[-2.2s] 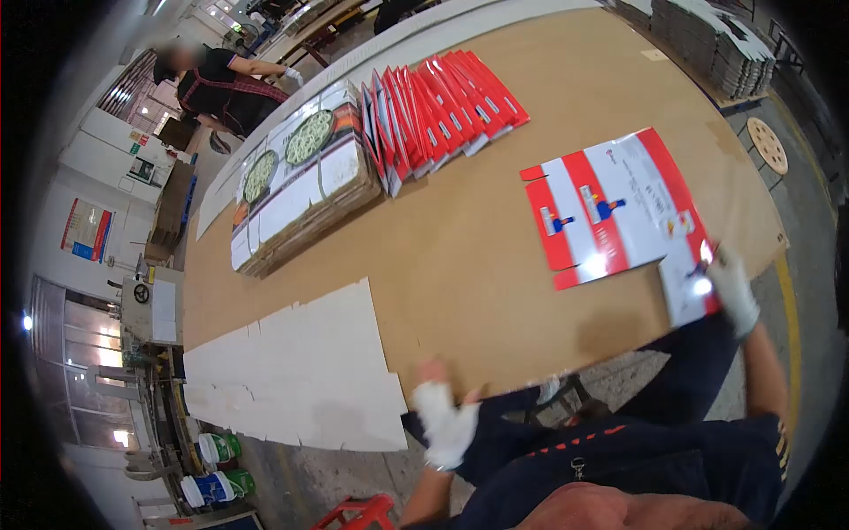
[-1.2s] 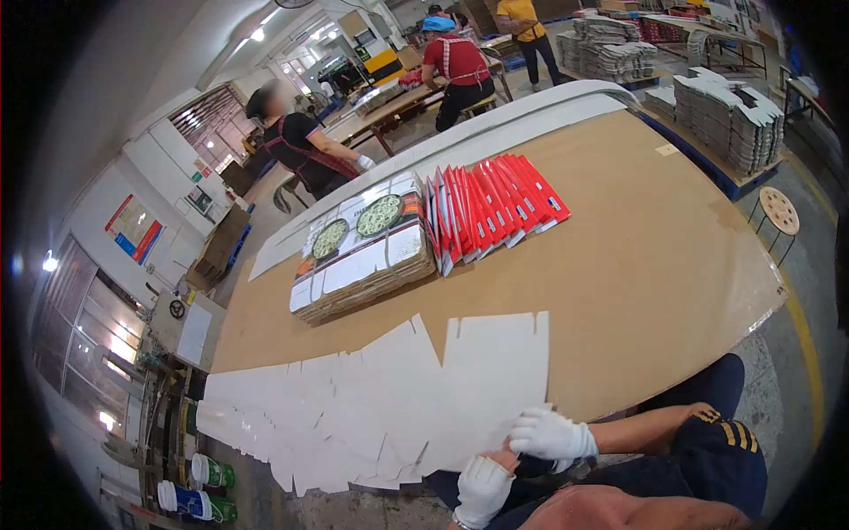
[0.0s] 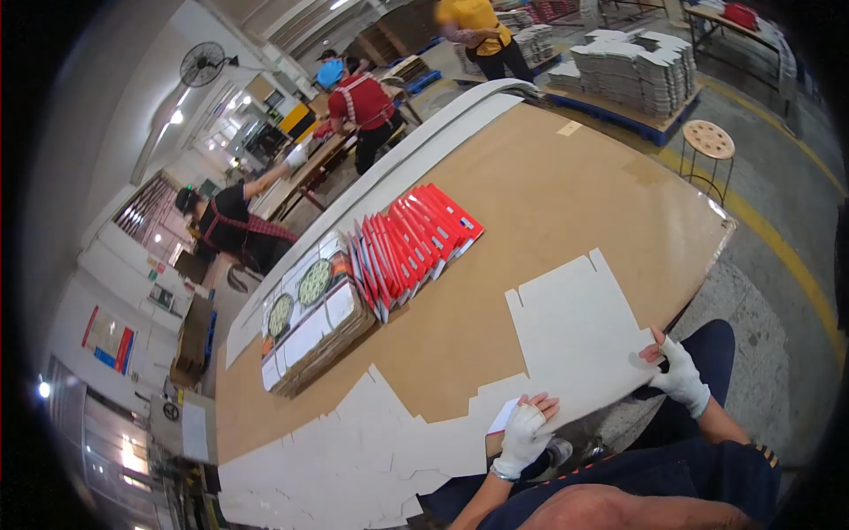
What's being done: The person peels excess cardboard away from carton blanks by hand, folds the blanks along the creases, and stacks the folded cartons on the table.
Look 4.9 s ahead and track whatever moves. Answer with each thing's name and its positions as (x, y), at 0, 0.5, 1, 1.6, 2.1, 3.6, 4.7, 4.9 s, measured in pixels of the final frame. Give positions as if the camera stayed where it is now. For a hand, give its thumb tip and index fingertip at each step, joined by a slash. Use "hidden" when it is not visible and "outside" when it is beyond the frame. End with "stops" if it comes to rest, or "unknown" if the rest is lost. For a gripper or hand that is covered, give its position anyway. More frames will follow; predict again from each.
red and white carton blank: (573, 347) (576, 329) (639, 291) (559, 332) (568, 309) (573, 331) (574, 330) (591, 333)
left hand: (551, 425)/(557, 405) (573, 394)/(560, 362) (616, 414)/(605, 367) (527, 447)/(521, 419) (509, 416)/(503, 404) (533, 423)/(521, 387) (537, 372)/(510, 346) (562, 391)/(532, 364)
right hand: (642, 380)/(653, 326) (646, 373)/(669, 346) (637, 355)/(635, 340) (625, 346)/(606, 331) (636, 342)/(614, 319) (593, 388)/(560, 383) (594, 414)/(582, 396) (599, 419)/(598, 407)

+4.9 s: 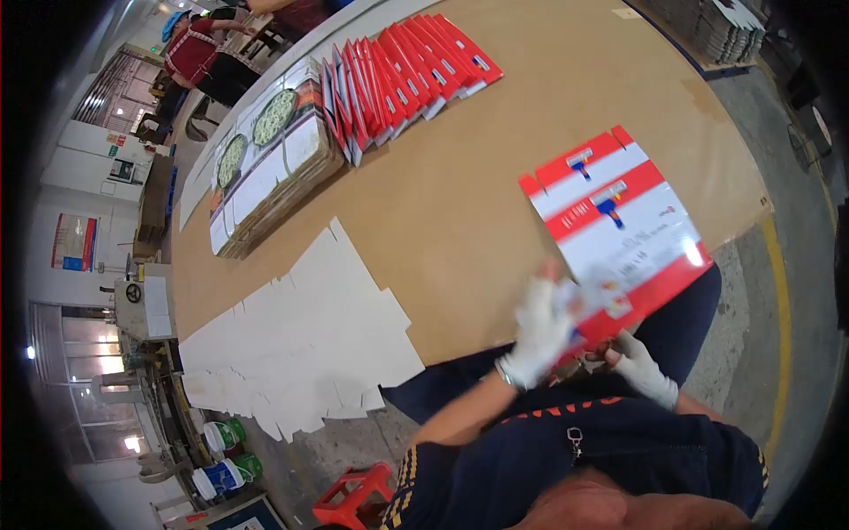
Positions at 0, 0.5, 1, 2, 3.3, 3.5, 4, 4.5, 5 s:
red and white carton blank: (617, 241) (544, 49) (482, 57) stops
red and white carton blank: (352, 311) (352, 311) (330, 324) (541, 288) (595, 249) (634, 264) (537, 241) (572, 227) (546, 265)
left hand: (575, 303)/(546, 258) (427, 375)/(408, 341) (393, 384)/(381, 376) (455, 367)/(454, 350) (588, 325)/(582, 279) (601, 335)/(604, 288) (534, 372)/(525, 330) (469, 336)/(461, 319) (452, 387)/(438, 347)
right hand: (607, 348)/(602, 329) (602, 54)/(596, 46) (421, 246)/(393, 225) (644, 311)/(636, 310) (624, 329)/(628, 307) (615, 315)/(607, 308) (620, 271)/(598, 249) (631, 265)/(612, 236) (571, 334)/(545, 309)

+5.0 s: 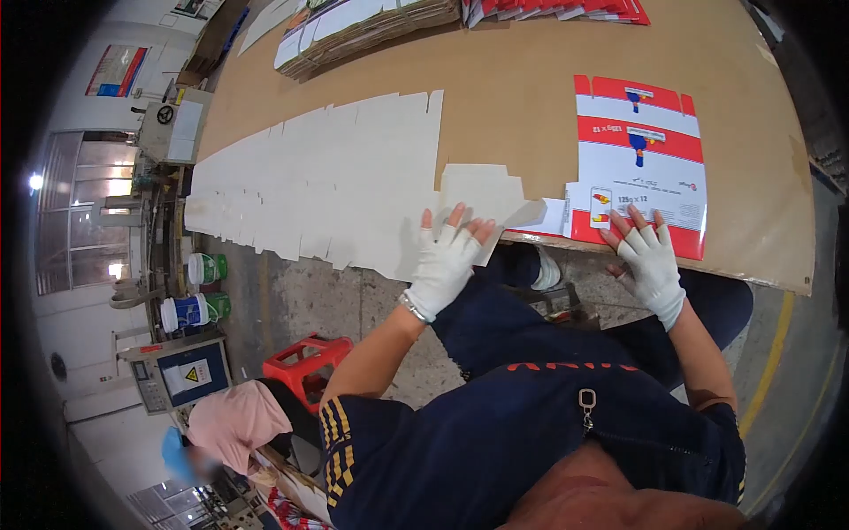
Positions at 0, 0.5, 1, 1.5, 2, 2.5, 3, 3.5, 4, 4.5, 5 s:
red and white carton blank: (634, 179) (635, 176) (639, 173) (638, 173) (650, 174) (713, 93) outside (651, 9) stops
red and white carton blank: (395, 183) (395, 183) (395, 183) (395, 183) (395, 183) (395, 183) (393, 145) (527, 176) (615, 208) (617, 189) (689, 230)
left hand: (476, 267)/(486, 215) (498, 194)/(472, 175) (553, 236)/(565, 193) (556, 232)/(566, 195) (595, 192)/(573, 147) (453, 254)/(413, 205) (393, 246)/(392, 225) (463, 274)/(450, 223) (518, 231)/(522, 208) (580, 230)/(576, 201) (630, 290)/(654, 233)
right hand: (614, 269)/(605, 228) (616, 265)/(606, 229) (621, 253)/(602, 228) (620, 255)/(601, 229) (629, 302)/(630, 274) (778, 155)/(775, 143) outside (638, 229)/(624, 219) (675, 283)/(677, 256) (678, 266)/(726, 244) (642, 272)/(633, 267)

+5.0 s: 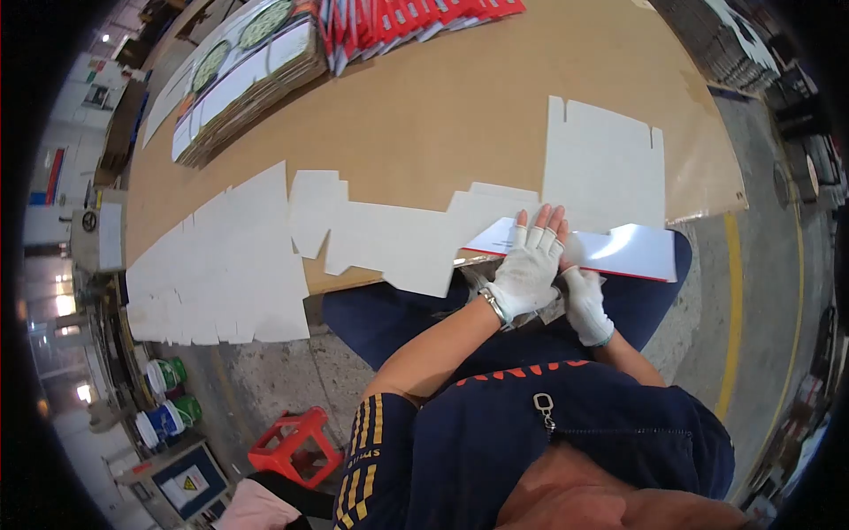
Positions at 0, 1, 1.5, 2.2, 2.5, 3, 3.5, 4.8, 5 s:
red and white carton blank: (597, 201) (533, 151) (526, 163) (537, 169) (539, 165) (538, 163) (538, 167) (531, 155) (533, 158)
left hand: (557, 279)/(562, 217) (427, 259)/(427, 248) (449, 301)/(429, 232) (393, 220)/(382, 216) (396, 207)/(379, 190) (464, 243)/(466, 199) (471, 240)/(466, 196) (483, 164)/(454, 138) (480, 166)/(453, 143)
right hand: (562, 258)/(553, 256) (604, 211)/(593, 176) (533, 263)/(516, 225) (531, 265)/(512, 232) (534, 260)/(512, 233) (540, 246)/(513, 225) (543, 250)/(515, 230) (291, 480)/(249, 461) (281, 485)/(241, 463)

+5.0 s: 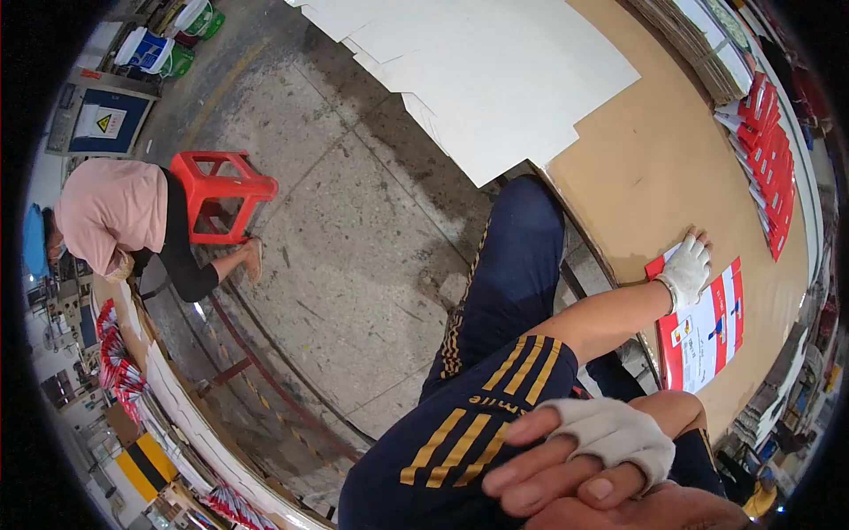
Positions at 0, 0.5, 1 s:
right hand: outside/(590, 501) outside/(582, 489) (556, 523)/(522, 479)

